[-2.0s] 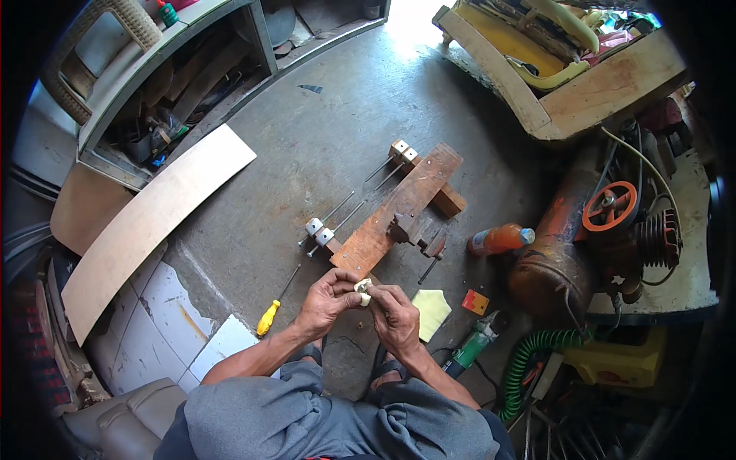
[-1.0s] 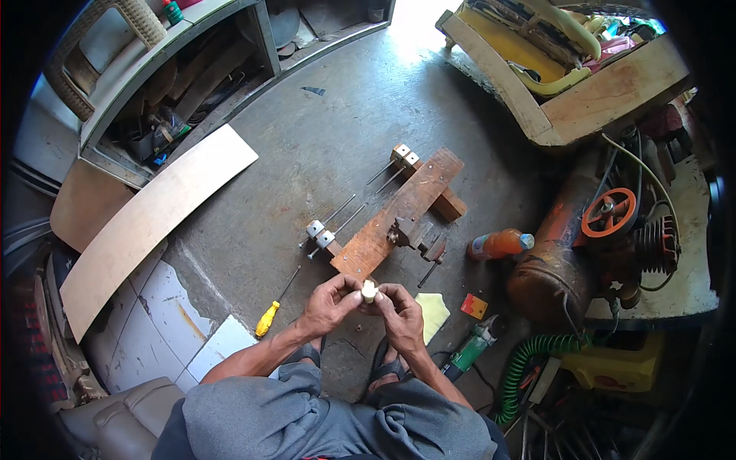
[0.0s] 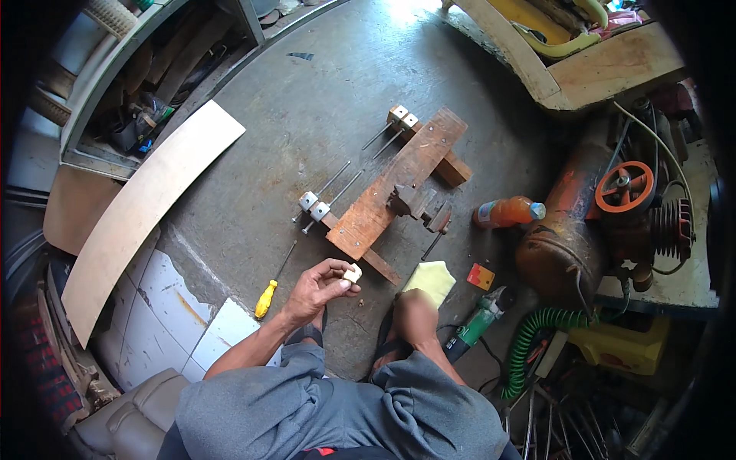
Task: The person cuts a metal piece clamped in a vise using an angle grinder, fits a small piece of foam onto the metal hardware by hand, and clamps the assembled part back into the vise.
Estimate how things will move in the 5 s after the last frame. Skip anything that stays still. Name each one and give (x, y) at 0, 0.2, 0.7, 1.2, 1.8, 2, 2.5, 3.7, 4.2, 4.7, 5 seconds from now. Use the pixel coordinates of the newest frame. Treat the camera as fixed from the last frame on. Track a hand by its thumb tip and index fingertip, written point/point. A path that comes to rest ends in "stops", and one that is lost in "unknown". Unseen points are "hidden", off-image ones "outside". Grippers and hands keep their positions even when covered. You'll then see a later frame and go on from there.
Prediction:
small pale foam piece with metal fitting: (352, 275) (356, 273) (356, 275) (367, 275) (362, 268) (361, 274) (367, 275) (378, 275) (399, 266) (446, 238) (456, 198)
left hand: (347, 284)/(352, 269) (350, 286)/(356, 267) (351, 289)/(357, 267) (364, 292)/(367, 263) (362, 277)/(360, 263) (364, 281)/(363, 266) (362, 275)/(368, 268) (375, 279)/(383, 273) (392, 271)/(397, 260) (364, 265)/(364, 253) (351, 262)/(353, 255)
right hand: (397, 305)/(400, 295) (402, 306)/(399, 297) (398, 301)/(400, 291) (380, 284)/(379, 272) (378, 280)/(378, 256) (370, 293)/(374, 258) (378, 290)/(377, 269) (387, 291)/(387, 270) (405, 277)/(409, 263) (449, 248)/(461, 230) (459, 205)/(468, 191)

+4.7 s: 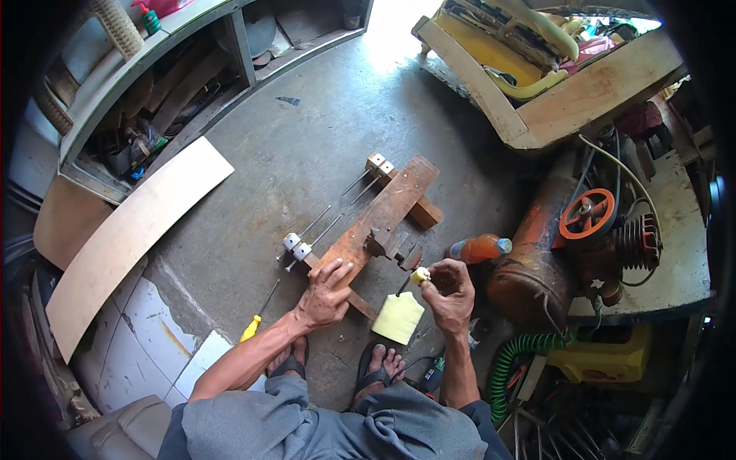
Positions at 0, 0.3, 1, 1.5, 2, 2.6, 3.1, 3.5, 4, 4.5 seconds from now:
small pale foam piece with metal fitting: (420, 276) (428, 239) (351, 257) (343, 252) stops
metal vise on wooden base: (379, 223) (378, 221) (346, 226) stops
left hand: (345, 303)/(344, 292) (332, 301)/(334, 294) (276, 269)/(278, 253) (323, 285)/(330, 271) (324, 293)/(316, 278) (314, 269)/(339, 274) (306, 278)/(306, 272) (337, 285)/(340, 273) (325, 274)/(347, 280) (318, 279)/(315, 278)
right hand: (423, 285)/(434, 268) (431, 245)/(440, 232) (357, 263)/(366, 240) (350, 262)/(356, 243) stops

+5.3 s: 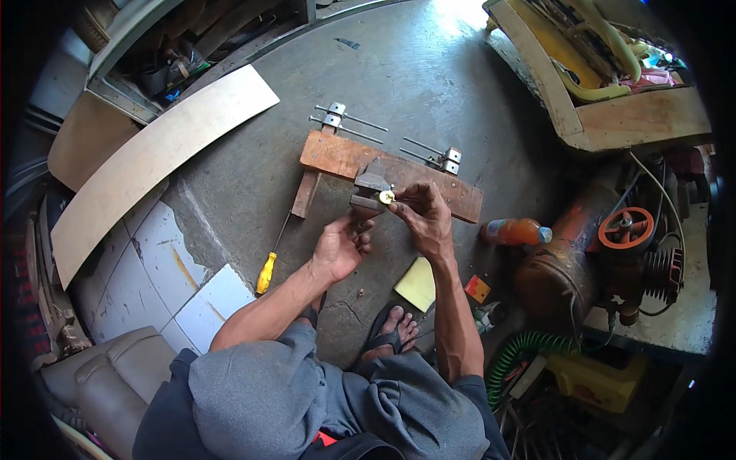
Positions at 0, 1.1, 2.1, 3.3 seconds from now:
left hand: (350, 213)/(365, 212) (344, 213)/(359, 236) (342, 212)/(340, 213) (366, 223)/(390, 239)
right hand: (395, 204)/(403, 192) (393, 214)/(403, 186) (387, 210)/(397, 189) (387, 197)/(378, 208)

